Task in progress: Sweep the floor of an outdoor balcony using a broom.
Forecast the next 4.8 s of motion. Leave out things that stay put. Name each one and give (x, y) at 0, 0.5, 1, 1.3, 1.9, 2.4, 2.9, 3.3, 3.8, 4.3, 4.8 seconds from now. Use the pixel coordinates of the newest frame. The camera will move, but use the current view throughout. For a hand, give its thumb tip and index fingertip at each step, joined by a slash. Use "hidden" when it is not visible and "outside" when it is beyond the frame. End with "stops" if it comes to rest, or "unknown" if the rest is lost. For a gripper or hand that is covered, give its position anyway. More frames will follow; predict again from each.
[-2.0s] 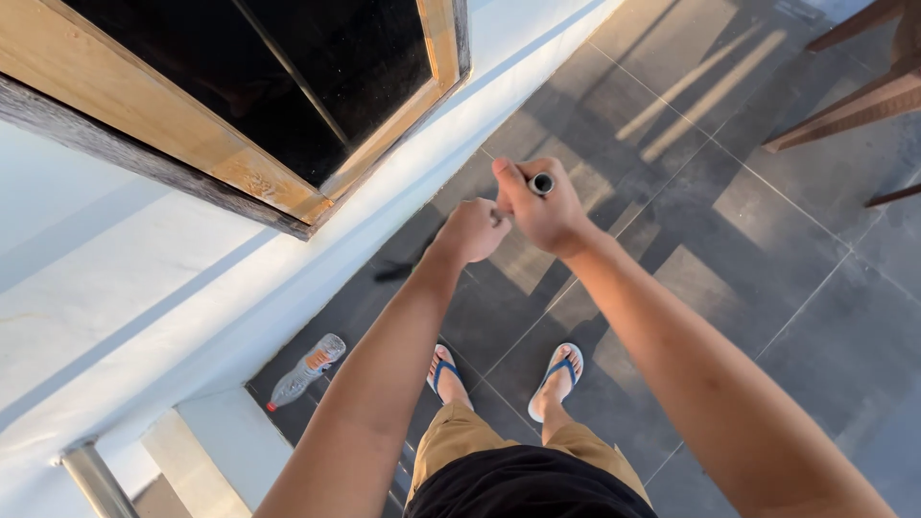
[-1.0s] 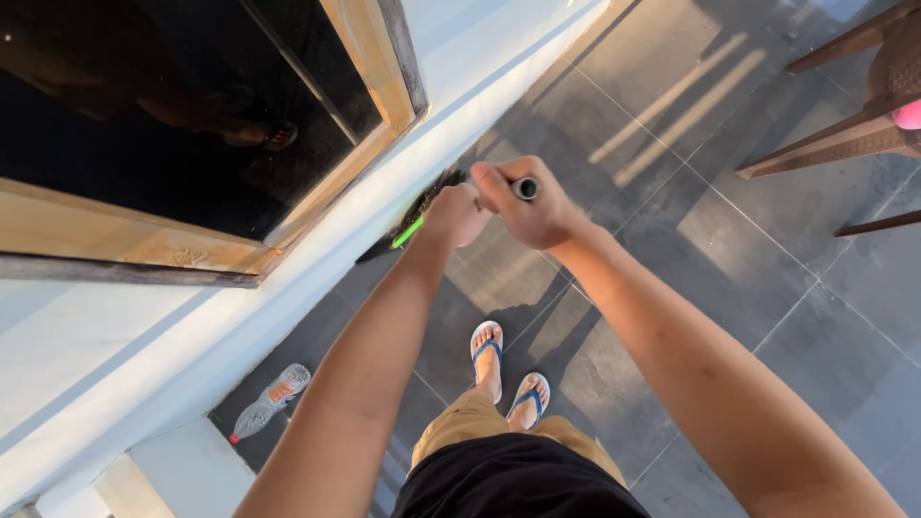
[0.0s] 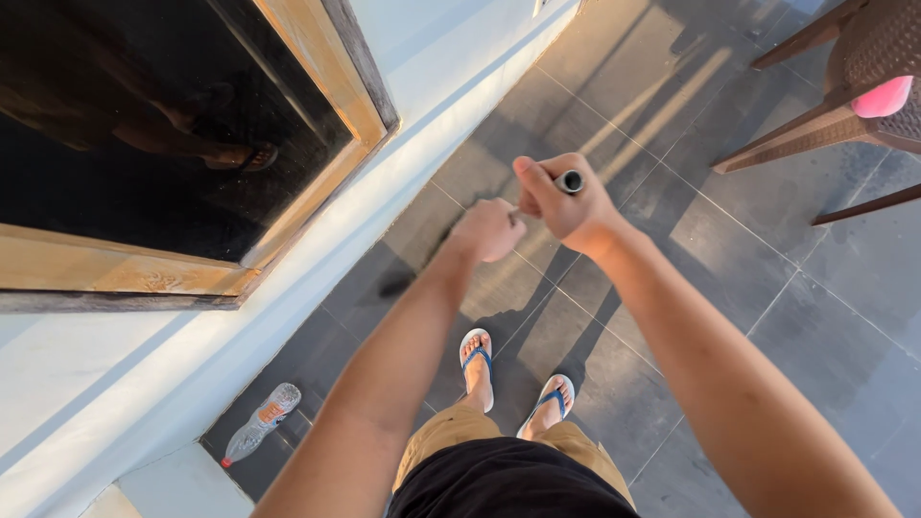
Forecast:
broom with green head and black bristles: (517, 214) (581, 256) (645, 299) (548, 275) (380, 322) (310, 328) (426, 369) (464, 373) (488, 396) (457, 339) (390, 295)
left hand: (519, 222)/(511, 230) (572, 257)/(561, 258) (627, 302)/(618, 303) (538, 275)/(529, 279) (400, 317)/(395, 316) (342, 316)/(339, 318) (444, 357)/(437, 357) (472, 358)/(465, 358) (495, 383)/(486, 382) (465, 327)/(455, 319) (413, 283)/(409, 283)
right hand: (518, 162)/(534, 211) (604, 205)/(616, 256) (672, 246)/(695, 297) (563, 222)/(589, 276) (355, 311)/(393, 345) (253, 314)/(301, 357) (398, 362)/(434, 400) (448, 359)/(477, 402) (479, 389)/(513, 429) (455, 348)/(457, 370) (376, 314)/(378, 310)

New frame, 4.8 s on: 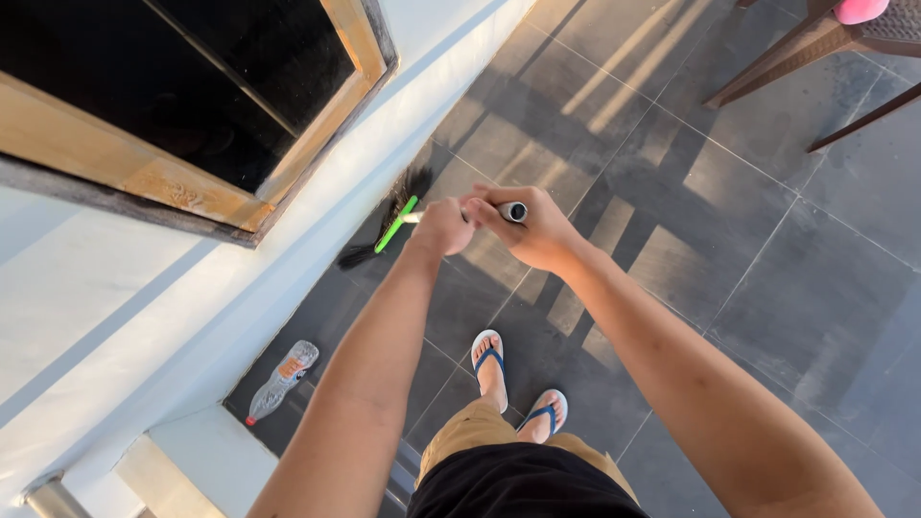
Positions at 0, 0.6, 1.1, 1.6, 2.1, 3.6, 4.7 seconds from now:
broom with green head and black bristles: (465, 214) (564, 197) (645, 200) (670, 111) (594, 34) (663, 46) outside
left hand: (476, 214)/(470, 216) (564, 207)/(552, 207) (632, 219)/(622, 222) (649, 141)/(630, 151) (577, 63)/(568, 69) (648, 81)/(638, 92) (663, 34)/(653, 42)
right hand: (474, 208)/(470, 211) (579, 149)/(573, 184) (688, 141)/(685, 186) (716, 20)/(712, 76) outside/(645, 1) outside/(694, 17) outside

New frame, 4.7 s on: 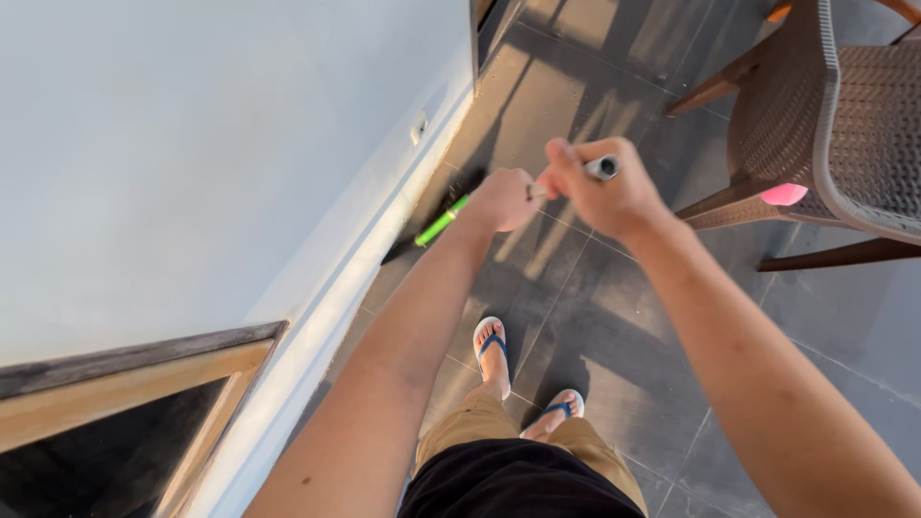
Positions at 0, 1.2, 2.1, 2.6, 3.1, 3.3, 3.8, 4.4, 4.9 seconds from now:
broom with green head and black bristles: (535, 190) (739, 258) (690, 288) (652, 308) (487, 357) (542, 373) (527, 377) (607, 384) (623, 406)
left hand: (533, 201)/(526, 203) (713, 271)/(700, 264) (664, 287)/(646, 286) (638, 300)/(622, 299) (492, 337)/(481, 338) (543, 359)/(537, 361) (527, 354)/(522, 352) (601, 371)/(590, 365) (615, 390)/(602, 389)
right hand: (550, 149)/(550, 191) (810, 216)/(804, 262) (754, 274)/(743, 300) (698, 281)/(701, 321) (491, 380)/(505, 393) (537, 375)/(553, 395) (541, 394)/(554, 413) (640, 397)/(662, 421) (661, 419)/(668, 443)

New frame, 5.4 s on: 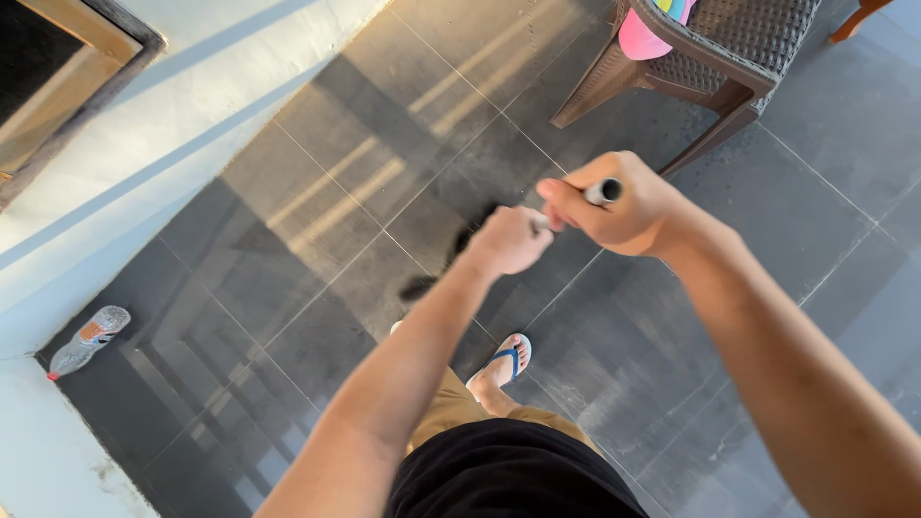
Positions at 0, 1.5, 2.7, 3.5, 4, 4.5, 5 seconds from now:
broom with green head and black bristles: (541, 224) (607, 187) (696, 278) (598, 191) (634, 189) (618, 173) (642, 181)
left hand: (545, 233)/(545, 237) (606, 195)/(596, 204) (671, 278)/(660, 278) (592, 194)/(583, 199) (612, 216)/(600, 217) (600, 183)/(595, 188) (624, 199)/(609, 194)
right hand: (546, 192)/(560, 222) (643, 175)/(635, 205) (764, 249)/(746, 290) (636, 166)/(627, 200) (685, 109)/(665, 158) (658, 117)/(645, 162) (701, 106)/(672, 162)

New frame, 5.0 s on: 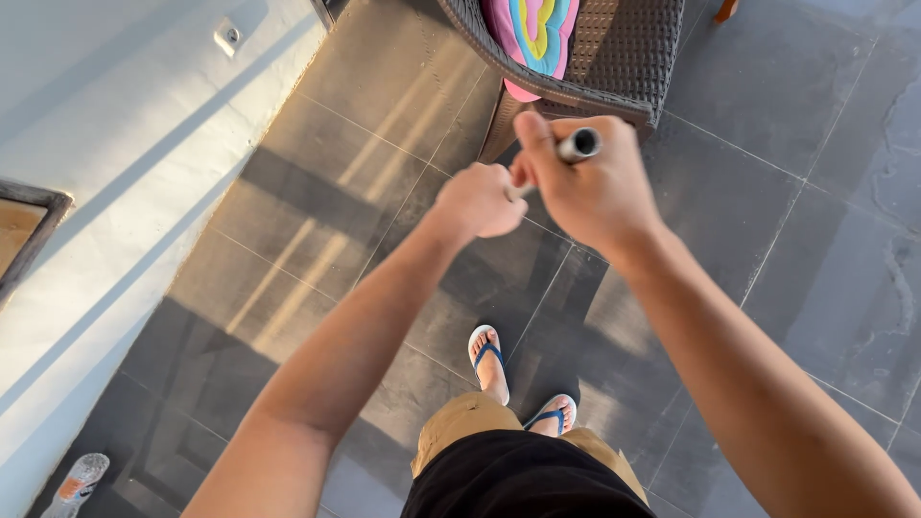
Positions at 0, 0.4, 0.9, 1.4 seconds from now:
broom with green head and black bristles: (517, 191) (513, 224) (633, 286) (681, 335)
left hand: (518, 206)/(506, 203) (513, 224)/(509, 228) (606, 287)/(594, 281) (658, 316)/(643, 315)
right hand: (521, 120)/(520, 176) (522, 200)/(526, 233) (686, 251)/(676, 298) (757, 351)/(741, 376)

